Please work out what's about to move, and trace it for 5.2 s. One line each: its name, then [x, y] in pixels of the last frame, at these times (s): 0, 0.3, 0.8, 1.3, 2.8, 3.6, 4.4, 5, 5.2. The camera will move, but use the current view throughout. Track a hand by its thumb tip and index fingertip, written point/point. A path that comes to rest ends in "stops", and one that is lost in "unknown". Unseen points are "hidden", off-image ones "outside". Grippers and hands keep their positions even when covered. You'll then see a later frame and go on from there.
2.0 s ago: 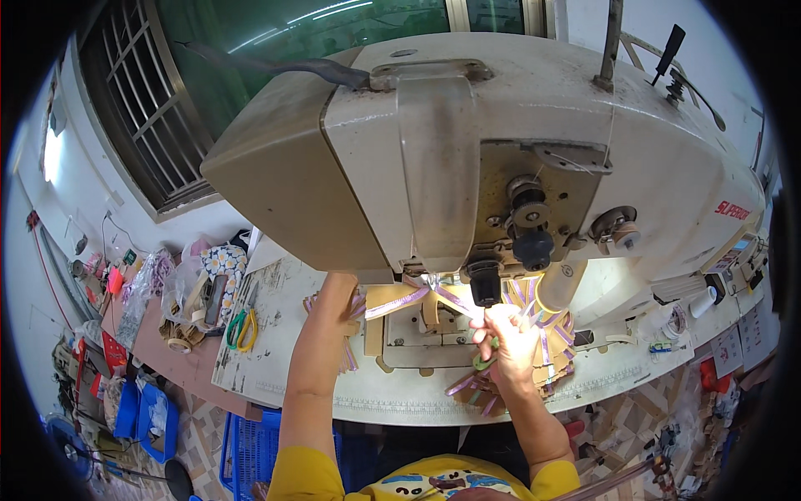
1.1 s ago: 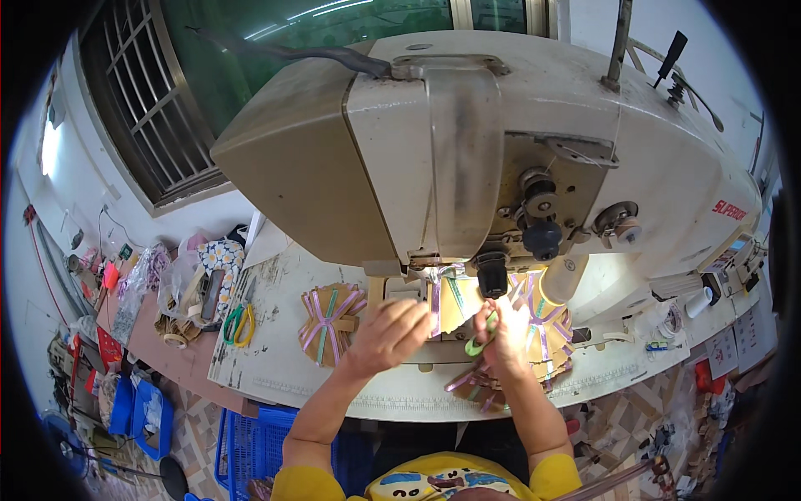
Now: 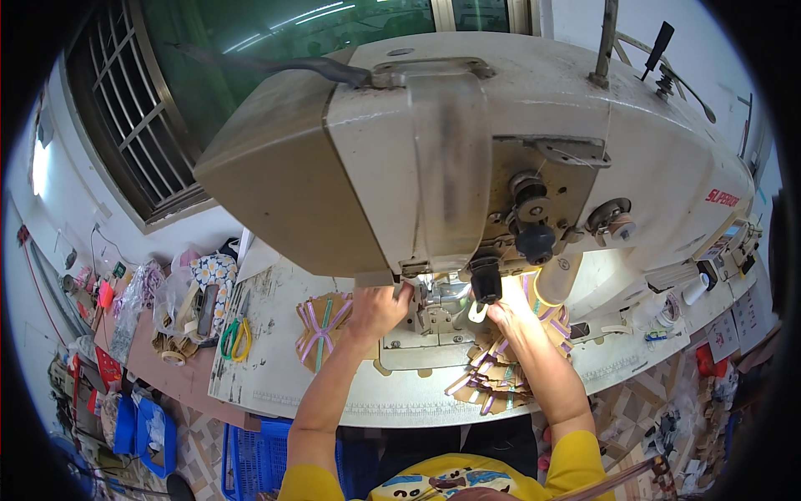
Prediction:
tan shoe upper with purple and green stripes: [432, 277] [420, 279] [404, 296] [437, 332] [429, 317] [434, 304] [419, 308] [417, 307] [410, 306]
green thread snips: [478, 309] [505, 342] [493, 357] [490, 321] [488, 337] [493, 317] [456, 344] [466, 345] [439, 371]
left hand: [402, 283]/[404, 278] [404, 288]/[407, 282] [405, 290]/[411, 279] [428, 296]/[425, 288] [424, 302]/[425, 296] [424, 300]/[428, 308] [414, 283]/[414, 270] [412, 281]/[410, 270] [408, 270]/[409, 261]
right hand: [489, 259]/[483, 259] [505, 293]/[497, 298] [490, 309]/[482, 315] [492, 274]/[490, 281] [460, 325]/[457, 319] [467, 308]/[467, 300] [426, 334]/[423, 327] [436, 334]/[431, 327] [425, 338]/[418, 341]

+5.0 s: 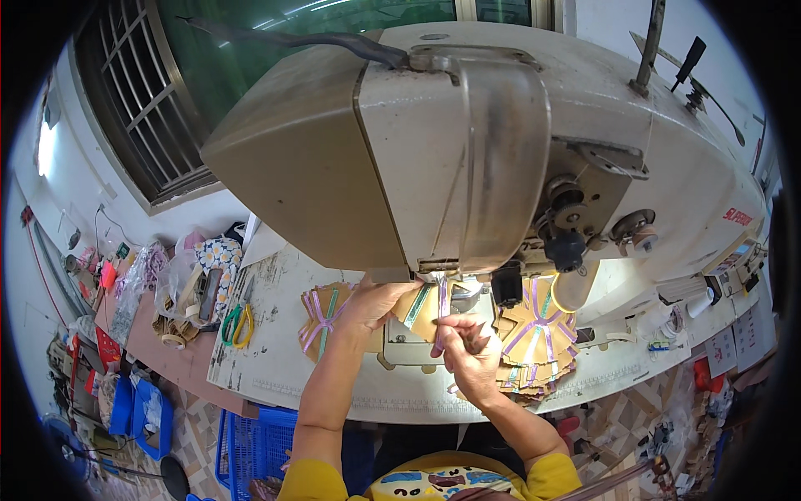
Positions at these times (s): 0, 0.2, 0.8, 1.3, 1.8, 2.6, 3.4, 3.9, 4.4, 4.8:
tan shoe upper with purple and green stripes: [425, 303] [419, 302] [427, 298] [434, 282] [410, 273] [320, 323] stops
tan shoe upper with purple and green stripes: [539, 324] [539, 324] [539, 324] [539, 324] [539, 324] [539, 324] [532, 321] [527, 347] [514, 336] [501, 357]
green thread snips: [473, 344] [445, 370] [464, 352] [471, 329] [479, 357] [524, 361] [555, 314] [549, 351] [550, 348] [551, 345]
stack of tan striped shoe uppers: [536, 354] [536, 354] [536, 354] [536, 354] [536, 354] [536, 354] [508, 366] [512, 375] [512, 367] [504, 375]
left hand: [421, 276]/[420, 265] [418, 264]/[419, 255] [420, 250]/[420, 241] [373, 223]/[387, 211] [387, 230]/[386, 226] [337, 347]/[322, 338] [473, 367]/[472, 362] [485, 355]/[478, 340] [497, 357]/[486, 335] [494, 341]/[492, 330]
right hand: [444, 332]/[439, 325] [433, 335]/[425, 338] [447, 329]/[437, 340] [448, 310]/[437, 317] [458, 340]/[447, 345] [507, 347]/[508, 344] [540, 315]/[545, 305] [532, 347]/[534, 334] [533, 312]/[544, 290] [529, 344]/[536, 330]

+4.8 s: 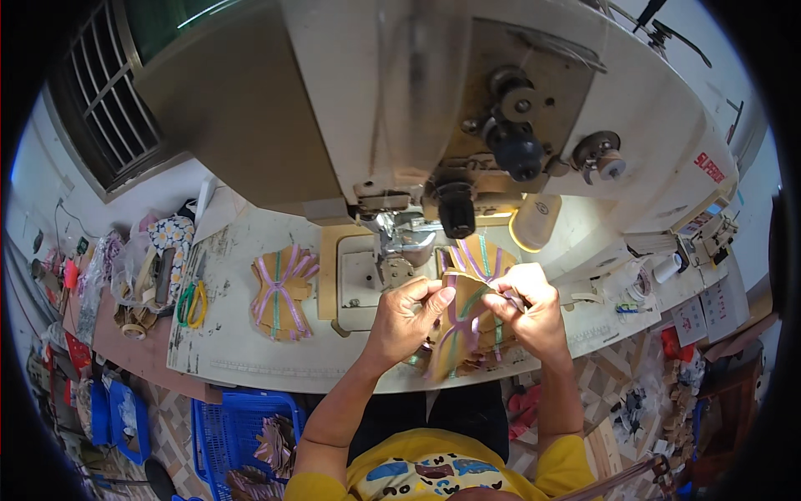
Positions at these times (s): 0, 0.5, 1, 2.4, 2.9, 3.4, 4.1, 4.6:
tan shoe upper with purple and green stripes: [461, 316] [412, 323] [411, 317] [398, 261] [387, 250] [386, 246] [411, 253] [411, 255]
green thread snips: [514, 301] [476, 270] [472, 268] [461, 285] [458, 293] [442, 311] [462, 304] [465, 306]
left hand: [452, 298]/[449, 288] [388, 257]/[391, 276] [390, 251]/[392, 272] [390, 258]/[390, 265] [383, 245]/[377, 229] [326, 220]/[316, 204] [384, 272]/[391, 254] [382, 282]/[391, 274]
right hand: [490, 300]/[496, 286] [446, 270]/[444, 275] [446, 264]/[447, 275] [456, 238]/[452, 253] [447, 262]/[449, 274] [434, 271]/[432, 280] [463, 254]/[464, 263] [464, 258]/[461, 263]

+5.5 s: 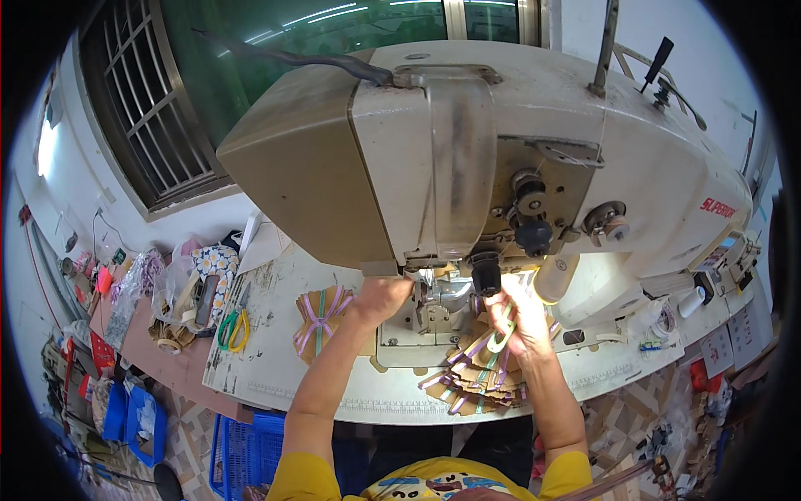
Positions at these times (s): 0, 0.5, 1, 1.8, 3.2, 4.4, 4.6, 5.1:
tan shoe upper with purple and green stripes: [436, 274] [421, 276] [404, 294] [430, 329] [439, 304] [414, 299] [413, 300] [414, 292]
green thread snips: [499, 334] [495, 355] [487, 322] [483, 340] [500, 308] [459, 325] [463, 327] [466, 319]
left hand: [406, 283]/[414, 273] [414, 296]/[415, 283] [437, 312]/[435, 295] [427, 325]/[431, 316] [426, 299]/[429, 307] [410, 276]/[412, 266] [415, 269]/[414, 265] [400, 255]/[398, 253]
right hand: [508, 280]/[497, 292] [496, 309]/[489, 309] [493, 271]/[491, 279] [455, 338]/[457, 341] [478, 296]/[474, 302] [429, 317]/[425, 330] [436, 317]/[429, 329] [441, 308]/[433, 320]

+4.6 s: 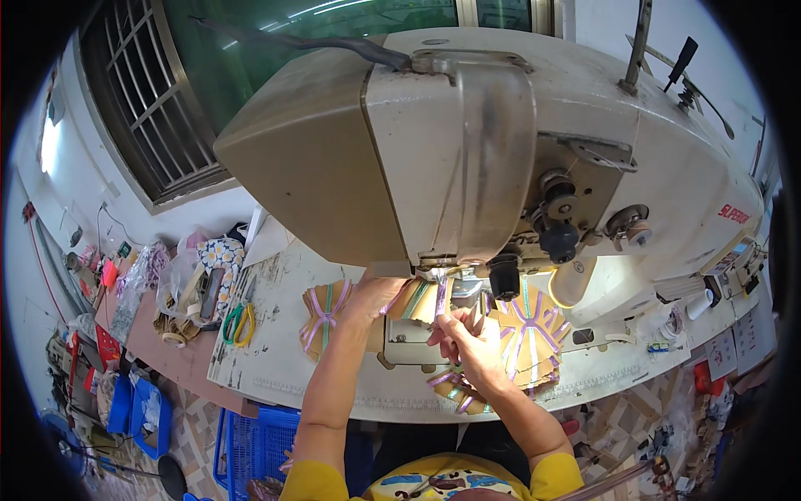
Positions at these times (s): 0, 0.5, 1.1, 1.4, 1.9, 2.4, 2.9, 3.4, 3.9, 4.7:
tan shoe upper with purple and green stripes: [423, 297] [424, 289] [402, 292] [396, 289] [432, 331] [447, 328] [449, 310] [435, 297] [433, 286] [457, 302]
green thread snips: [473, 326] [477, 317] [482, 354] [478, 341] [485, 355] [502, 335] [505, 317] [505, 336] [496, 347] [485, 340]
left hand: [425, 265]/[424, 261] [409, 250]/[407, 248] [391, 267]/[394, 267] [397, 307]/[397, 315] [431, 292]/[431, 301] [442, 317]/[440, 326] [444, 309]/[450, 308] [436, 293]/[433, 279] [403, 273]/[396, 252] [430, 319]/[442, 307]
right hand: [446, 316]/[438, 327] [451, 306]/[443, 318] [468, 332]/[459, 334] [453, 326]/[445, 322] [494, 309]/[484, 316] [506, 288]/[503, 296] [507, 278]/[503, 286] [508, 296]/[507, 304] [495, 311]/[495, 319] [457, 335]/[459, 344]

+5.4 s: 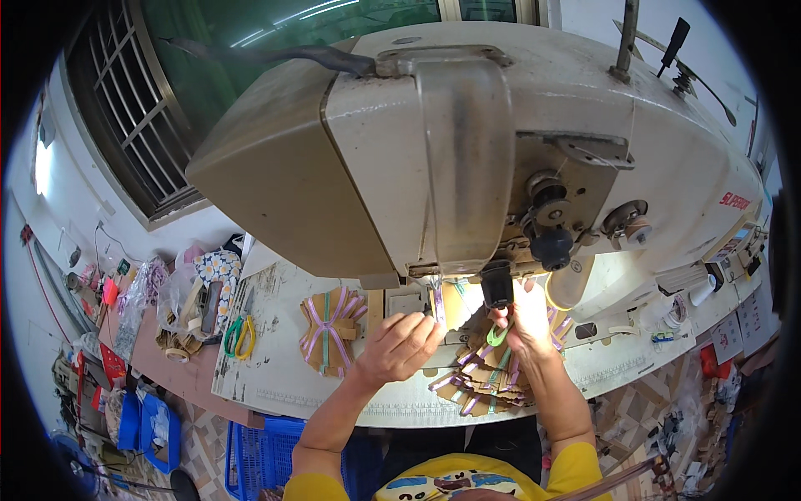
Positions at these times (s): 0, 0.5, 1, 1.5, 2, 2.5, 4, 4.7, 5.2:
tan shoe upper with purple and green stripes: [456, 301] [440, 281] [428, 278] [415, 294] [439, 351] [437, 347] [433, 353] [437, 313] [444, 308]
green thread snips: [499, 329] [490, 312] [516, 346] [496, 327] [498, 322] [483, 345] [486, 384] [499, 338] [517, 321]
left hand: [430, 336]/[439, 328] [414, 298]/[416, 291] [411, 289]/[413, 283] [407, 287]/[417, 279] [437, 298]/[437, 286] [414, 317]/[422, 310] [436, 349]/[431, 314] [431, 296]/[431, 303] [429, 296]/[429, 303]
right hand: [505, 281]/[498, 289] [502, 255]/[496, 255] [517, 293]/[511, 299] [502, 274]/[501, 284] [495, 283]/[498, 287] [455, 349]/[458, 341] [461, 378]/[460, 362] [476, 331]/[473, 319] [490, 314]/[489, 304]

